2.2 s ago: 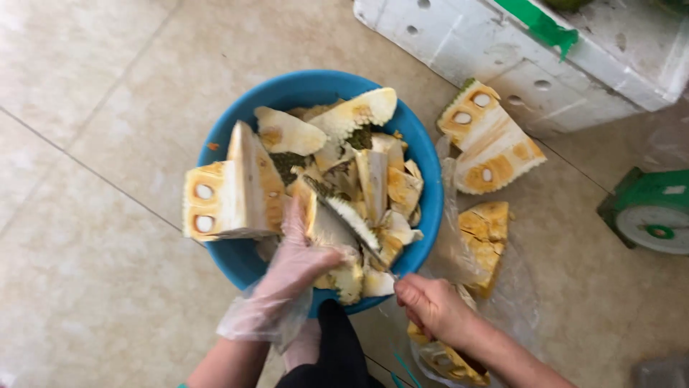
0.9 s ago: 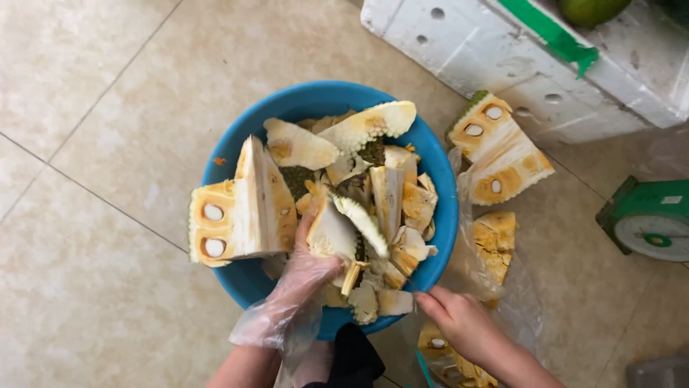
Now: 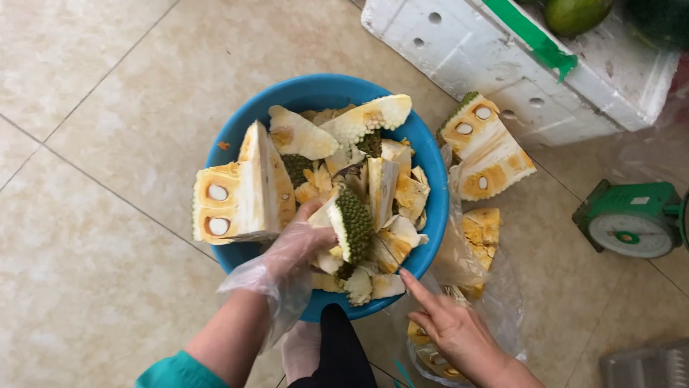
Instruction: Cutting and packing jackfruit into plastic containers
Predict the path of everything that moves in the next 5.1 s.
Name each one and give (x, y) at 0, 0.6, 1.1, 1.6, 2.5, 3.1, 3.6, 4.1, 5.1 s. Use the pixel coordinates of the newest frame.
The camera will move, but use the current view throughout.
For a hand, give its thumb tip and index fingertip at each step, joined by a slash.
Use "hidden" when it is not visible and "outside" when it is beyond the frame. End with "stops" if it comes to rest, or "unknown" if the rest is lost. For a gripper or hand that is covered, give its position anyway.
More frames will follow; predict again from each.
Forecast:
large knife with wooden handle: (390, 264) (386, 250) (411, 282) (403, 317) (404, 292) (368, 234) (372, 264) (379, 270) (392, 283)
jackfruit wedge: (344, 228) (340, 238) (324, 245) (341, 239) (356, 230) (346, 230) (339, 252) (331, 257) (328, 262)
left hand: (337, 246)/(327, 202) (326, 269)/(316, 224) (313, 262)/(330, 250) (323, 229)/(325, 217) (328, 214)/(323, 219) (323, 211)/(314, 196) (319, 234)/(307, 221) (318, 267)/(307, 227) (330, 259)/(325, 252)
right hand: (413, 318)/(406, 270) (406, 307)/(388, 258) (431, 344)/(425, 280) outside/(425, 346) (439, 346)/(415, 310) (404, 289)/(384, 249) (400, 302)/(378, 260) (413, 304)/(370, 263) (431, 333)/(398, 289)

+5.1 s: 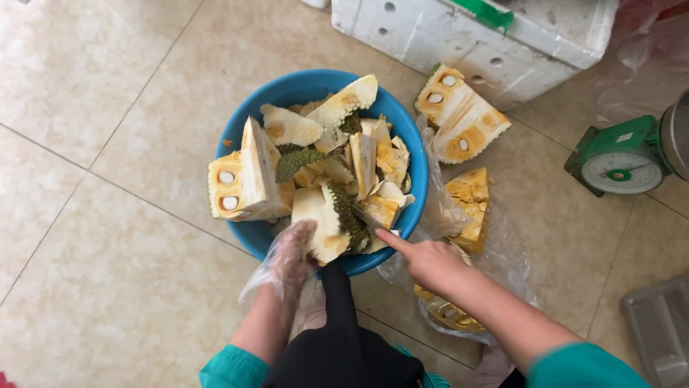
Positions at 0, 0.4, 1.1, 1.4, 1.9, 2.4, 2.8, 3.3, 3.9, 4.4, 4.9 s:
large knife with wooden handle: (375, 226) (416, 236) (417, 227) (428, 244) (435, 252) (432, 253) (433, 226) (447, 219) (392, 227) (380, 224) (375, 201)
jackfruit wedge: (322, 222) (320, 222) (331, 220) (335, 210) (341, 218) (349, 220) (313, 218) (320, 176) (330, 184) stops
left hand: (321, 217)/(319, 216) (305, 227)/(304, 228) (326, 244)/(302, 200) (315, 223)/(297, 200) (331, 209)/(331, 208) (342, 201)/(329, 193) (302, 222)/(290, 170) (319, 174)/(278, 143) (309, 173)/(301, 168) (322, 182)/(295, 176) (328, 189)/(295, 175)
right hand: (413, 262)/(381, 231) (428, 263)/(417, 219) (428, 263)/(424, 212) (435, 286)/(439, 232) (447, 306)/(451, 256) (438, 305)/(445, 255) (435, 285)/(439, 235) (451, 275)/(460, 224) (416, 283)/(411, 244) (402, 266)/(387, 238) (397, 244)/(379, 214)

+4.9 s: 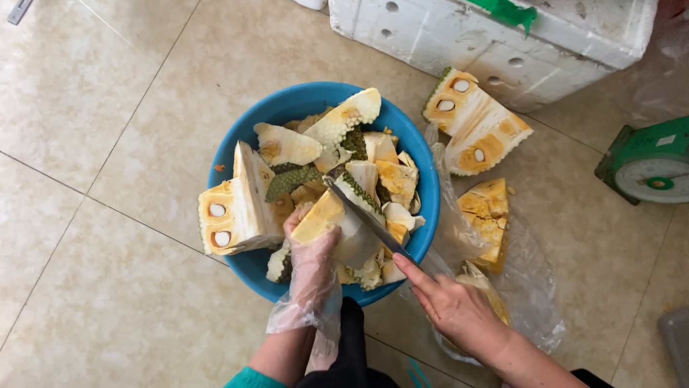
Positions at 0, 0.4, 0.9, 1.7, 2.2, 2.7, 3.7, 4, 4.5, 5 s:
large knife with wooden handle: (388, 239) (391, 236) (418, 233) (395, 215) (434, 280) (398, 241) (376, 203) (420, 229) (450, 275) (390, 178)
jackfruit wedge: (338, 221) (334, 225) (341, 227) (343, 227) (338, 230) (338, 223) (343, 220) (341, 221) (339, 211) (333, 207)
left hand: (336, 225)/(301, 208) (328, 229)/(299, 214) (318, 231)/(321, 219) (318, 212)/(315, 209) (306, 223)/(314, 208) (307, 214)/(313, 206) (311, 206)/(322, 197) (305, 203)/(320, 192) (309, 199)/(325, 183) (299, 190)/(319, 182)
right hand: (413, 289)/(393, 253) (410, 279)/(394, 244) (440, 261)/(426, 226) (421, 244)/(402, 215) (479, 326)/(474, 279) (419, 273)/(444, 266) (388, 222)/(407, 236) (454, 259)/(464, 273) (474, 314)/(493, 296) (411, 205)/(429, 214)

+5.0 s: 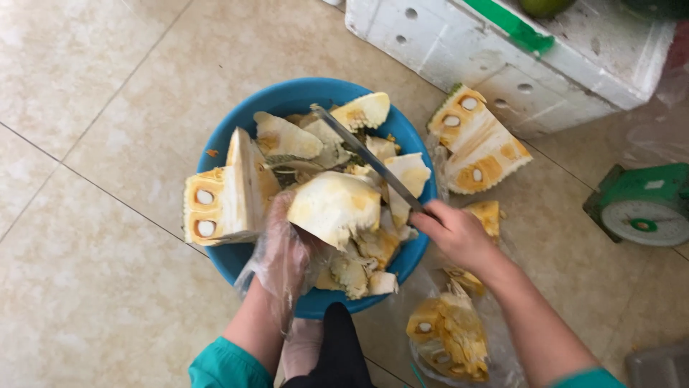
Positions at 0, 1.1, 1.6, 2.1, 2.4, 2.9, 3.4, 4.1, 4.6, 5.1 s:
large knife with wooden handle: (396, 185) (435, 281) (428, 253) (441, 213) (411, 229) (412, 293) (400, 262) (406, 260) (388, 241) (403, 211)
jackfruit wedge: (335, 208) (352, 204) (353, 197) (348, 203) (329, 221) (341, 211) (343, 203) (338, 204) (357, 209) (364, 217)
left hand: (303, 187)/(323, 180) (316, 191)/(320, 192) (318, 186)/(326, 187) (314, 189)/(313, 187) (294, 190)/(302, 190) (290, 185)/(307, 186) (294, 195)/(316, 182) (283, 184)/(316, 171) (328, 204)/(323, 191) (341, 211)/(329, 188)
right hand: (414, 216)/(431, 227) (455, 319)/(482, 311) (444, 289)/(472, 288) (460, 248)/(485, 263) (434, 261)/(452, 289) (430, 328)/(451, 325) (411, 299)/(437, 299) (432, 307)/(442, 322) (395, 277)/(423, 286) (409, 239)/(423, 261)

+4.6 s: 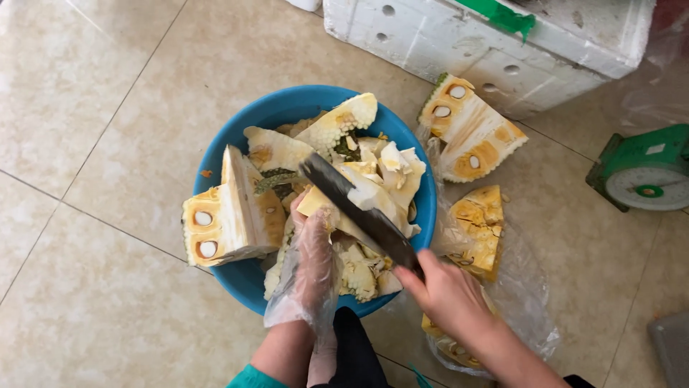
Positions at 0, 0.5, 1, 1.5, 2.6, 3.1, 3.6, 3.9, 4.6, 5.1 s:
large knife with wooden handle: (388, 237) (398, 205) (403, 253) (409, 257) (423, 249) (386, 256) (389, 250) (392, 258) (374, 246) (375, 231)
jackfruit wedge: (351, 209) (359, 216) (338, 211) (329, 214) (347, 227) (326, 220) (326, 219) (323, 195) (326, 187) (323, 184)
left hand: (320, 208)/(316, 195) (336, 213)/(321, 192) (304, 205)/(314, 190) (289, 193)/(301, 186) (363, 255)/(341, 195) (331, 252)/(308, 202) (335, 261)/(301, 226) (319, 226)/(292, 204) (331, 221)/(316, 205) (330, 216)/(313, 189)
right hand: (398, 272)/(428, 278) (407, 232)/(424, 252) (427, 293)/(448, 299) (426, 281)/(432, 310) (437, 263)/(428, 293) (399, 272)/(403, 301) (395, 257)/(402, 284) (420, 290)/(431, 285) (391, 274)/(414, 269) (388, 257)/(413, 254)

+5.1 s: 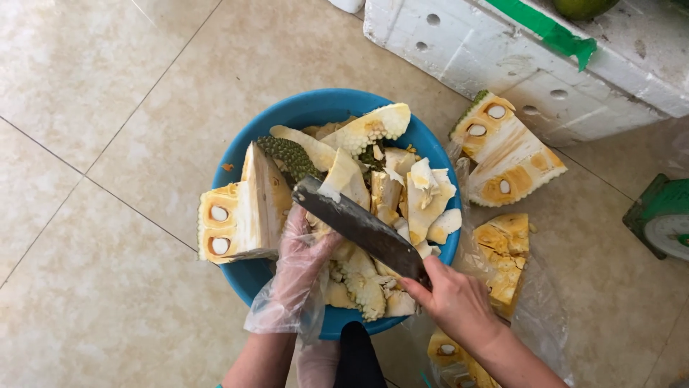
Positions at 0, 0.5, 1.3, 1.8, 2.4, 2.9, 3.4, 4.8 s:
large knife with wooden handle: (390, 248) (392, 254) (393, 233) (356, 203) (392, 221) (440, 266) (409, 277) (404, 242)
jackfruit wedge: (342, 194) (340, 199) (333, 217) (333, 225) (341, 218) (335, 216) stops
left hand: (345, 229)/(331, 197) (342, 235)/(326, 199) (336, 240)/(322, 196) (351, 245)/(329, 204) (341, 251)/(323, 205) (325, 232)/(311, 205) (316, 234)/(298, 210) (344, 238)/(319, 207)
right hand: (401, 278)/(428, 277) (409, 283)/(433, 287) (407, 267)/(432, 272) (368, 234)/(394, 245) (399, 235)/(420, 264) (453, 267)/(443, 301) (430, 312)/(453, 325) (415, 240)/(410, 275)

